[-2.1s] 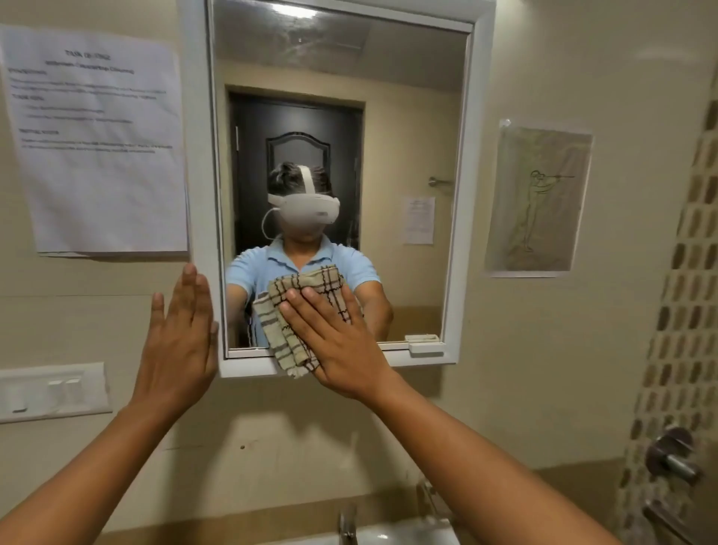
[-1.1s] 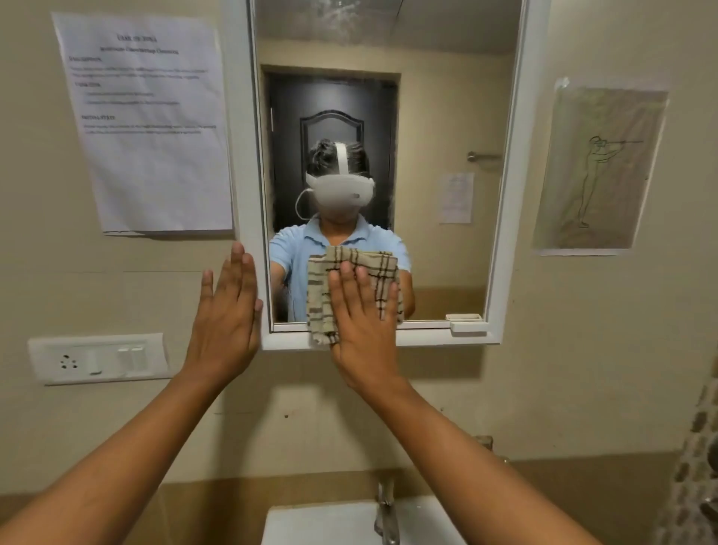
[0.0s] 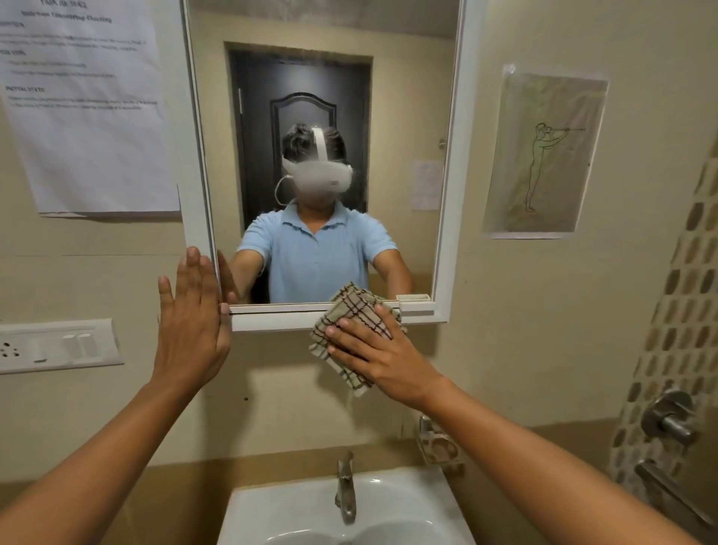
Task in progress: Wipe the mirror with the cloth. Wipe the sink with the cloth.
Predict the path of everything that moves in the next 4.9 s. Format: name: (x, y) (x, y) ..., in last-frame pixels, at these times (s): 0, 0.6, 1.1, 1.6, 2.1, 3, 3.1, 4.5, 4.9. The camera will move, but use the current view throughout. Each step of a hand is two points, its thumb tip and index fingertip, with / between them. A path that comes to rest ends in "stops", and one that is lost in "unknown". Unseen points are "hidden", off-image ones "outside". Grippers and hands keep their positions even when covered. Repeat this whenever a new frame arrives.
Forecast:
beige plaid cloth: (357, 335) (419, 407) (341, 503) (300, 529) (304, 503) (236, 515) (239, 516) (387, 489) (411, 484)
left hand: (220, 306)/(201, 257) (350, 397)/(341, 353) (340, 473)/(353, 478) (297, 506)/(305, 504) (317, 525)/(316, 487) (257, 539)/(241, 502) outside/(246, 504) (418, 508)/(396, 471) (447, 501)/(433, 468)
right hand: (361, 350)/(333, 339) (417, 423)/(412, 383) (342, 492)/(329, 477) (320, 532)/(332, 536) (388, 510)/(386, 494) (405, 532)/(392, 518) (406, 532)/(392, 519) (450, 518)/(442, 499) (455, 515)/(448, 498)

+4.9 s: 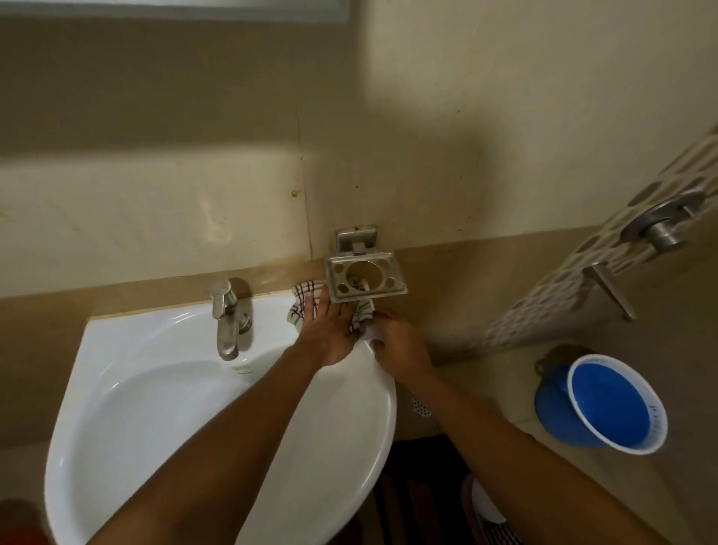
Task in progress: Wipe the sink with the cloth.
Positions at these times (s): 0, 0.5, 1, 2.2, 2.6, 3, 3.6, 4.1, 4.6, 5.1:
beige plaid cloth: (325, 306) (376, 387) (305, 522) outside (109, 543) (75, 448) (130, 347) (103, 456) (256, 480) (314, 379)
left hand: (365, 323)/(356, 286) (407, 421)/(397, 372) outside/(332, 487) outside outside/(134, 522) (118, 474)/(78, 421) (144, 391)/(138, 355) (128, 490)/(140, 442) (292, 497)/(275, 457) (353, 361)/(318, 363)
right hand: (373, 337)/(368, 319) (401, 347)/(387, 341) (360, 416)/(359, 398) (328, 512)/(328, 510) (311, 506)/(323, 521) (331, 506)/(328, 508) (311, 492)/(315, 503) (306, 499)/(313, 510) (311, 502)/(319, 517) (313, 501)/(319, 512)

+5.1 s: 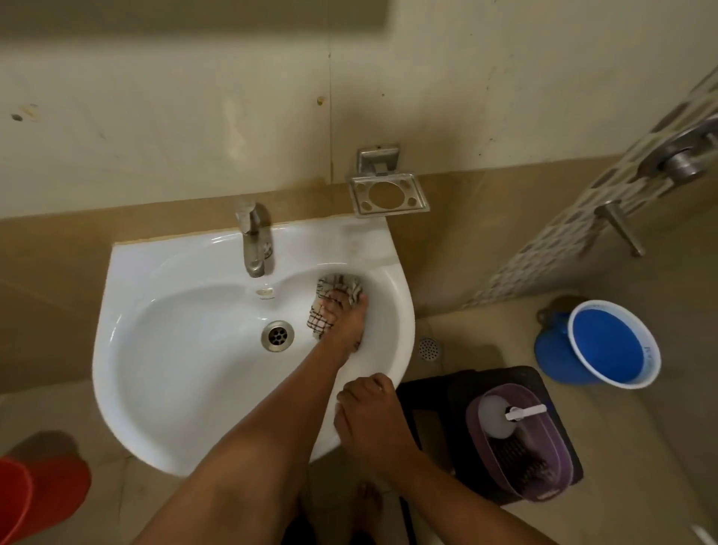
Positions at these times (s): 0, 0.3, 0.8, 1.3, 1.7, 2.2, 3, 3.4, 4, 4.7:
beige plaid cloth: (334, 303) (375, 315) (322, 389) (173, 365) (209, 322) (313, 289) (293, 385) (230, 427) (252, 420) (318, 413)
left hand: (373, 284)/(337, 291) (402, 333)/(380, 305) (322, 408)/(332, 397) (203, 393)/(179, 353) (240, 297)/(198, 314) (312, 264)/(324, 270) (282, 412)/(294, 377) (222, 460)/(235, 418) (235, 401)/(261, 403) (309, 393)/(323, 379)
right hand: (340, 403)/(345, 413) (339, 403)/(344, 407) (344, 406)/(344, 412) (343, 403)/(346, 413) (342, 404)/(345, 413) (342, 403)/(345, 412) (343, 406)/(348, 417) (342, 404)/(350, 417) (326, 364)/(307, 385) (332, 405)/(346, 375)

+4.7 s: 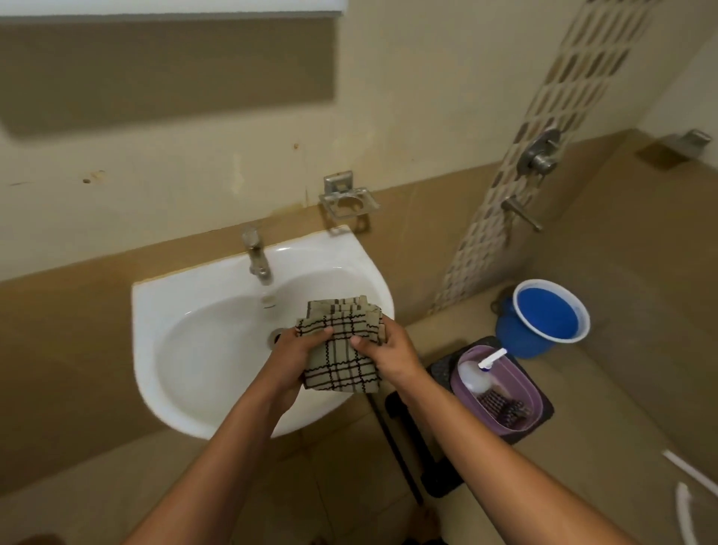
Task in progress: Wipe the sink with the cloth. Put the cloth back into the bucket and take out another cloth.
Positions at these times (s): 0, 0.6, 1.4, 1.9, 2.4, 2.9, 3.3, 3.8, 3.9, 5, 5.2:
beige plaid cloth: (340, 345) (523, 362) (506, 370) (497, 376) (481, 380) (516, 394) (507, 411) (510, 413) (524, 403) (515, 404) (514, 404)
dark purple checkered cloth: (504, 408) (504, 408) (504, 408) (506, 406) (505, 405) (557, 432) (557, 448) (556, 435) (555, 425) (460, 294) (421, 268)
left hand: (332, 328)/(338, 322) (518, 345)/(518, 342) (523, 366)/(519, 365) (511, 369)/(508, 368) (496, 371)/(493, 371) (526, 386)/(523, 382) (513, 401)/(510, 403) (519, 406)/(512, 398) (531, 394)/(525, 391) (471, 283)/(474, 268) (421, 280)/(437, 257)
right hand: (349, 336)/(353, 317) (535, 360)/(536, 345) (527, 388)/(525, 381) (508, 397)/(512, 404) (521, 397)/(526, 401) (580, 430)/(582, 421) (582, 448)/(588, 437) (579, 433)/(586, 423) (581, 422)/(587, 412) (490, 307)/(496, 303) (456, 266)/(426, 274)

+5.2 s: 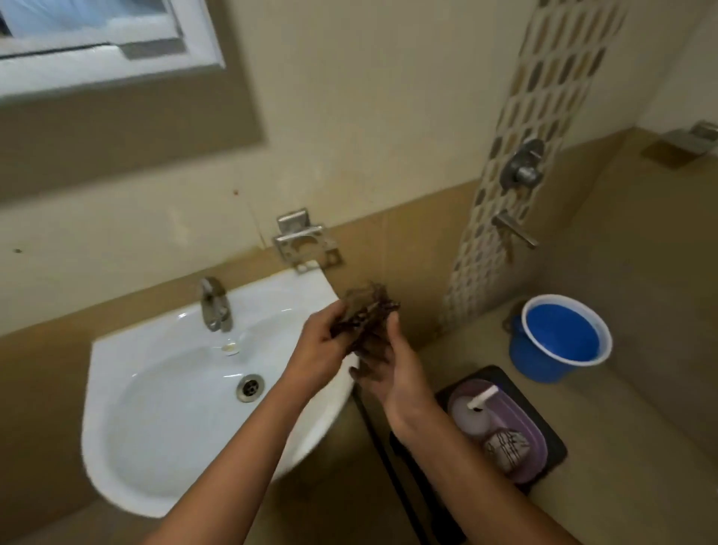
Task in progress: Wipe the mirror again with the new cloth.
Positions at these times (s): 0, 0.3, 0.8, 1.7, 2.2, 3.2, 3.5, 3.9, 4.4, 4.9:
dark purple checkered cloth: (365, 314) (232, 328) (22, 74) hidden hidden hidden hidden hidden hidden hidden
left hand: (354, 333)/(370, 306) (247, 376)/(269, 310) outside unknown
right hand: (387, 317)/(365, 323) (270, 297)/(232, 300) outside/(2, 49) unknown

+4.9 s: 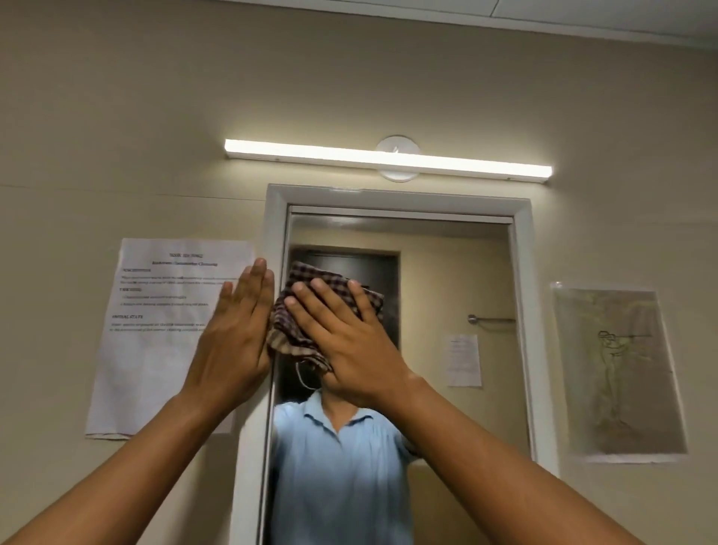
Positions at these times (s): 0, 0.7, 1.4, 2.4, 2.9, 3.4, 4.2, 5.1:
dark purple checkered cloth: (322, 315) (487, 314) (397, 292) (433, 298) (316, 318) (348, 409) (489, 431) (312, 421)
left hand: (277, 324)/(269, 272) (269, 350)/(270, 291) (270, 357)/(271, 301) (270, 354)/(270, 303) (270, 370)/(270, 320) (257, 418)/(259, 358) (262, 425)/(261, 361) (257, 469)/(258, 408)
right hand: (310, 358)/(294, 298) (460, 342)/(482, 286) (367, 328)/(386, 264) (401, 324)/(420, 271) (293, 356)/(292, 302) (335, 450)/(321, 392) (459, 466)/(482, 399) (280, 462)/(283, 402)

